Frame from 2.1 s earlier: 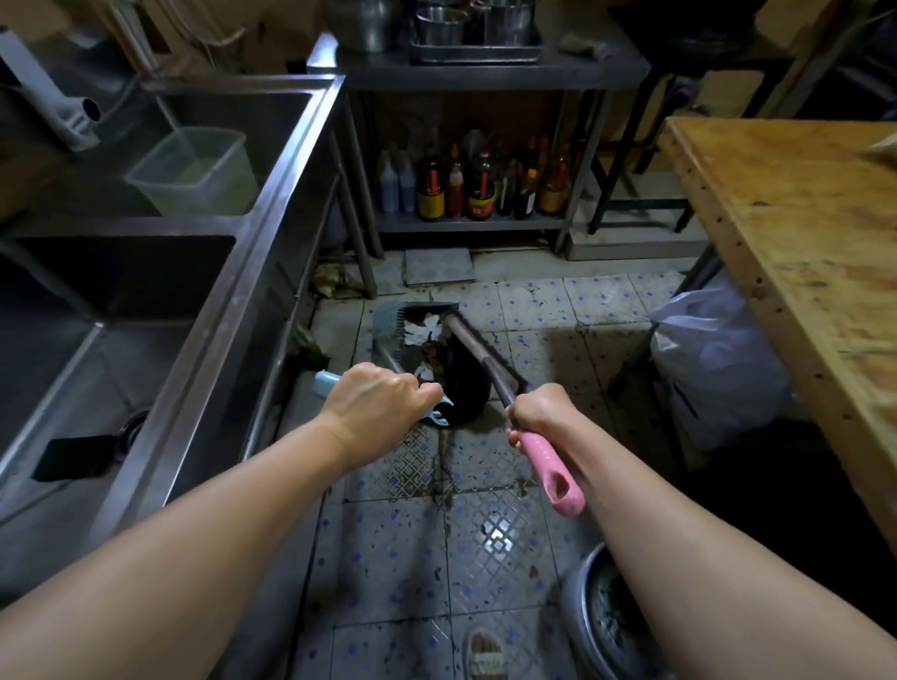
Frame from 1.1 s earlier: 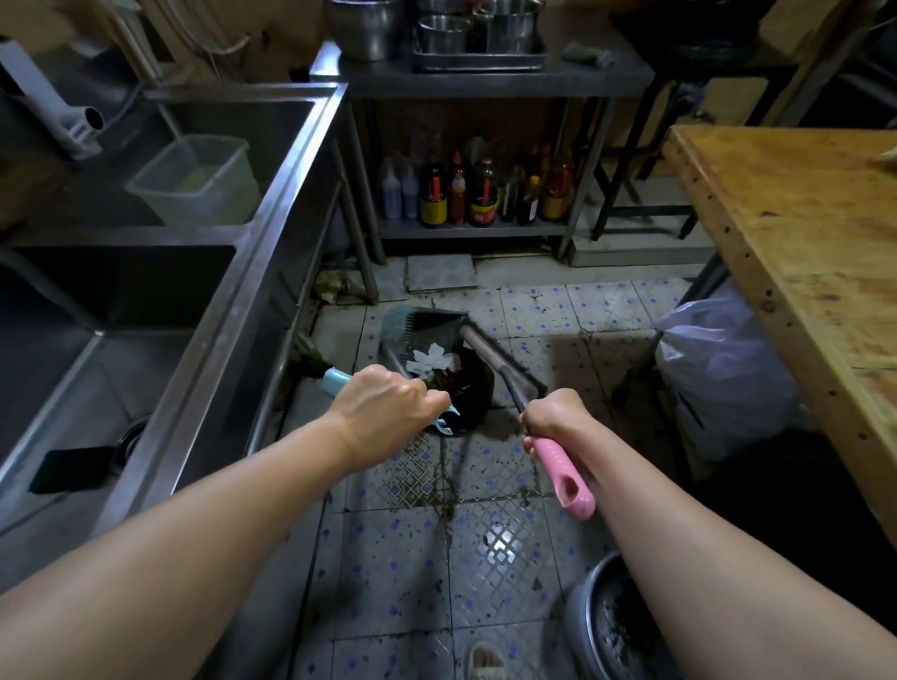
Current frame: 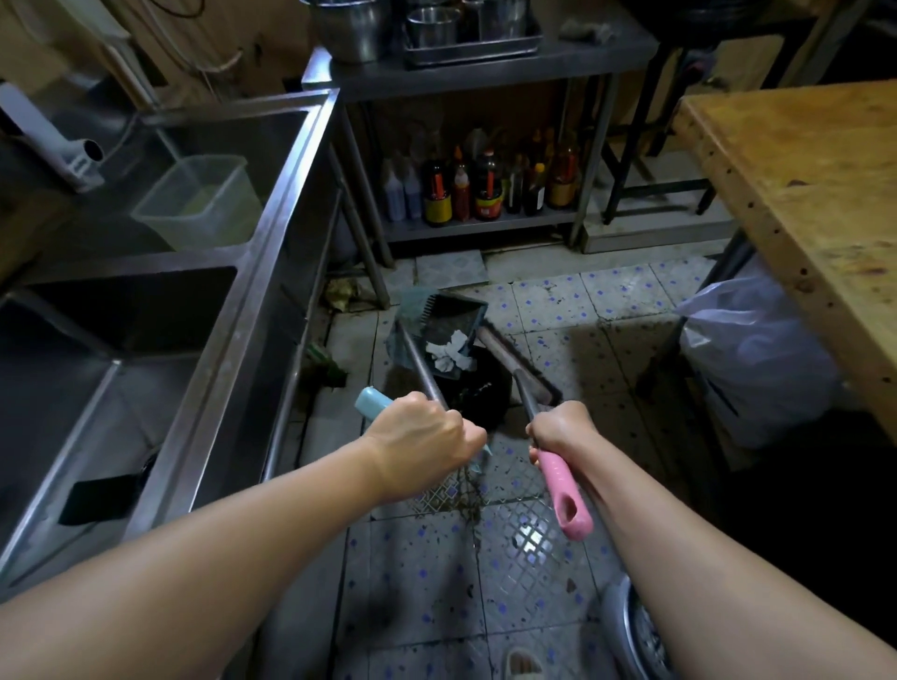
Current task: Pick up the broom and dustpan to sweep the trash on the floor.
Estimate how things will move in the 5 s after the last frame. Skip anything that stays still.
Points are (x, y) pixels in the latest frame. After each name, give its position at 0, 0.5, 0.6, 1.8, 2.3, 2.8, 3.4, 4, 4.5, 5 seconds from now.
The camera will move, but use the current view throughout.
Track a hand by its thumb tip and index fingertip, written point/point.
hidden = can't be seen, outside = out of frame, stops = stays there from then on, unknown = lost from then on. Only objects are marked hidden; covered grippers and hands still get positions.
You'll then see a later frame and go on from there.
broom with pink grip: (530, 398) (531, 402) (531, 399) (525, 391) (533, 349) (516, 291) (478, 201) (491, 181) (484, 184) (467, 186)
teal long-handled dustpan: (432, 335) (431, 345) (433, 344) (425, 328) (445, 337) (437, 298) (413, 206) (437, 194) (437, 207) (426, 209)
left hand: (415, 447)/(426, 443) (448, 428)/(459, 434) (452, 425)/(458, 437) (442, 366)/(458, 367) (443, 308)/(439, 299) (417, 228)/(417, 210) (401, 129)/(394, 114) (432, 127)/(424, 114) (424, 142)/(419, 135) (403, 143)/(401, 137)
right hand: (537, 430)/(533, 429) (535, 434)/(532, 432) (527, 431)/(527, 429) (540, 422)/(532, 420) (553, 373)/(548, 373) (544, 298)/(534, 298) (497, 211)/(487, 210) (510, 182)/(503, 180) (496, 186)/(490, 187) (474, 184)/(472, 188)

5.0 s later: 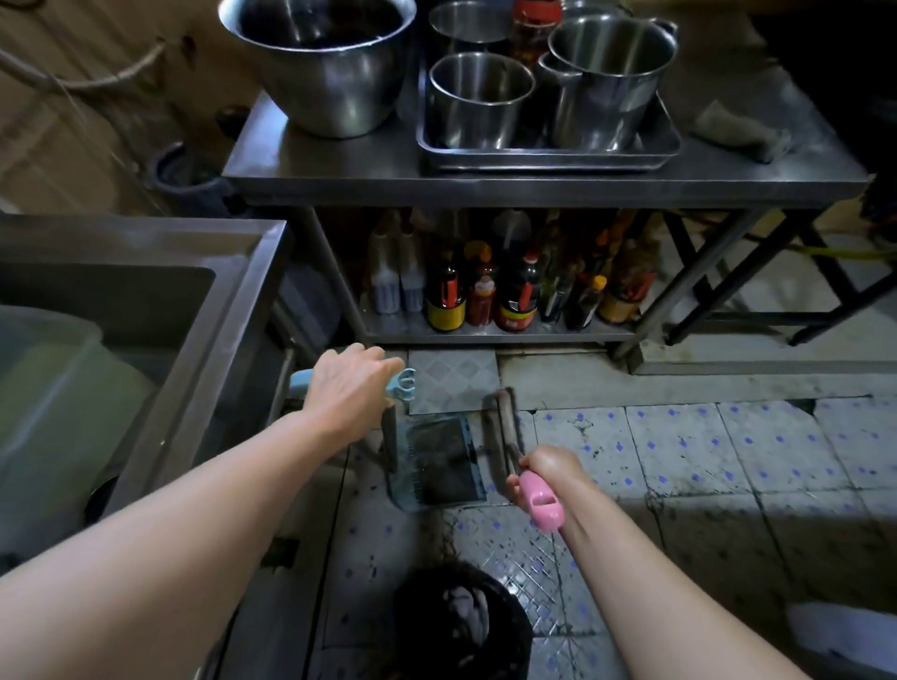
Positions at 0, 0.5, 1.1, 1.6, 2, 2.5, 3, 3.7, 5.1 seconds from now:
broom with pink grip: (516, 460) (503, 456) (498, 460) (502, 459) (504, 458) (450, 453) (435, 510) (470, 500) (406, 363)
teal long-handled dustpan: (432, 458) (428, 455) (430, 456) (425, 464) (431, 499) (410, 504) stops
left hand: (400, 389)/(396, 367) (360, 360)/(369, 341) (369, 367)/(364, 342) (350, 381)/(344, 319) (364, 431)/(349, 336) (418, 475)/(389, 342) (398, 423)/(401, 344) (498, 349)/(499, 308) (339, 62)/(335, 31)
right hand: (530, 467)/(524, 464) (515, 463)/(504, 458) (513, 464)/(507, 458) (509, 437)/(505, 439) (492, 402)/(494, 422) (431, 391)/(416, 404) (431, 396)/(413, 410) (462, 387)/(436, 406) (387, 308)/(394, 306)

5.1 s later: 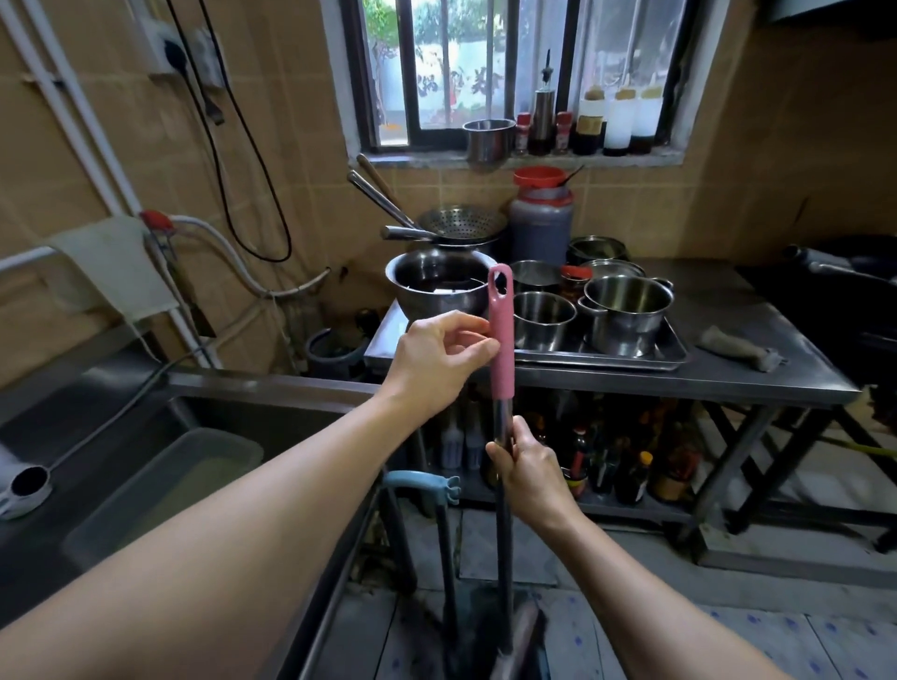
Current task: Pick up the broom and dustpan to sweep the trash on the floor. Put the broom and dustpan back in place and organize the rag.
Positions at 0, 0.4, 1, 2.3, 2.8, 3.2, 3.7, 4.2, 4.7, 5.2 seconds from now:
broom with pink grip: (503, 470) (494, 479) (459, 473) (454, 466) stops
teal long-handled dustpan: (462, 610) (462, 610) (441, 588) (438, 578) (442, 581) (494, 631) stops
left hand: (495, 341)/(494, 330) (442, 444)/(441, 421) (446, 489)/(427, 451) (470, 475)/(441, 459) (471, 491)/(441, 452) (457, 520)/(418, 464) (541, 538)/(509, 477) (776, 513)/(697, 448) (862, 438)/(785, 386) (791, 334)/(749, 309)
right hand: (489, 442)/(492, 441) (482, 445)/(485, 443) (445, 441)/(452, 436) (443, 437)/(444, 431) (443, 447)/(441, 434) (475, 511)/(486, 439) (592, 561)/(620, 472) (824, 522)/(836, 435) outside (820, 350)/(845, 317)

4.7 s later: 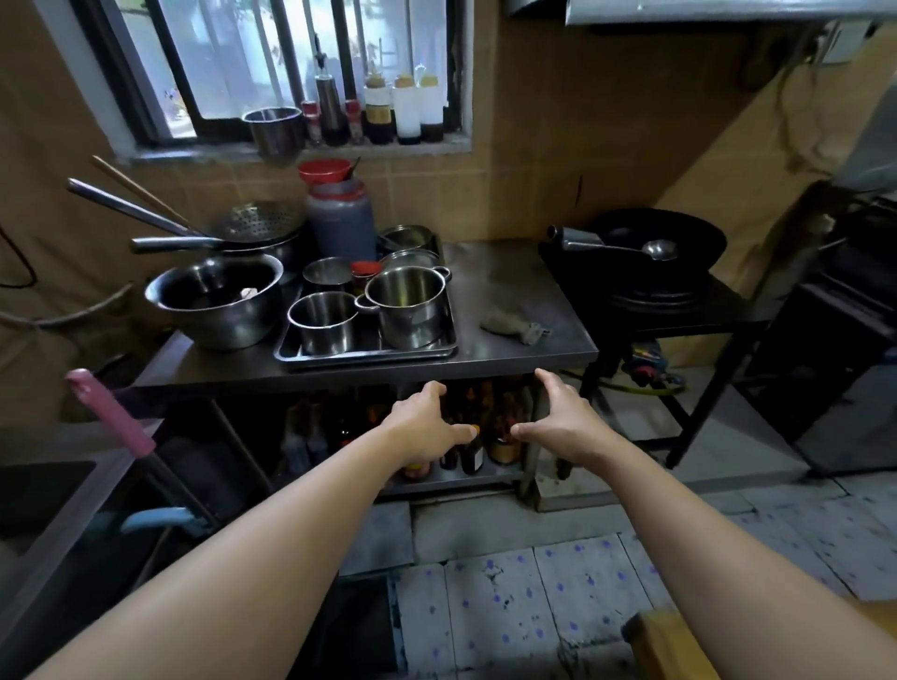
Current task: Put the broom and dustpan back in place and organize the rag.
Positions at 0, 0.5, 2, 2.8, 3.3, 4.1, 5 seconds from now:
grey-brown rag: (513, 328) (513, 328) (509, 310) (538, 355) (428, 437) outside hidden
left hand: (476, 423)/(443, 381) (492, 322)/(473, 300) (486, 287)/(480, 304) (527, 334)/(531, 332) (397, 428)/(396, 424) unknown
right hand: (508, 425)/(536, 363) (513, 334)/(540, 300) (533, 307)/(517, 299) (568, 344)/(571, 339) (455, 431)/(453, 427) outside unknown

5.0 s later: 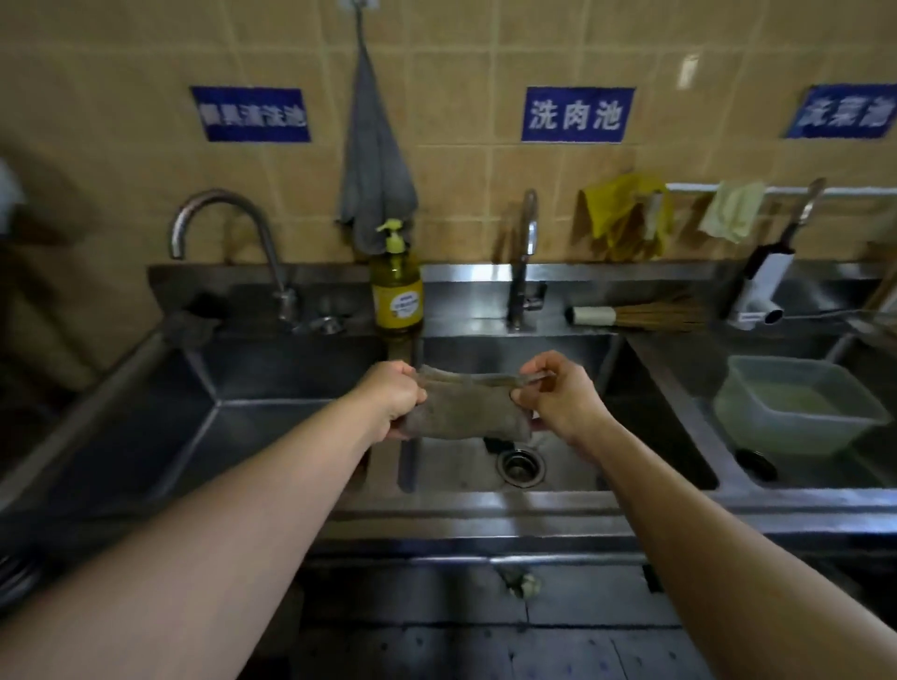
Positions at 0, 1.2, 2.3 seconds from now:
grey-brown rag: (468, 405) (44, 394) (110, 390)
left hand: (423, 391)/(429, 384) outside/(14, 381) (79, 381)/(73, 377)
right hand: (513, 393)/(521, 378) (90, 375)/(90, 363) (142, 389)/(167, 372)

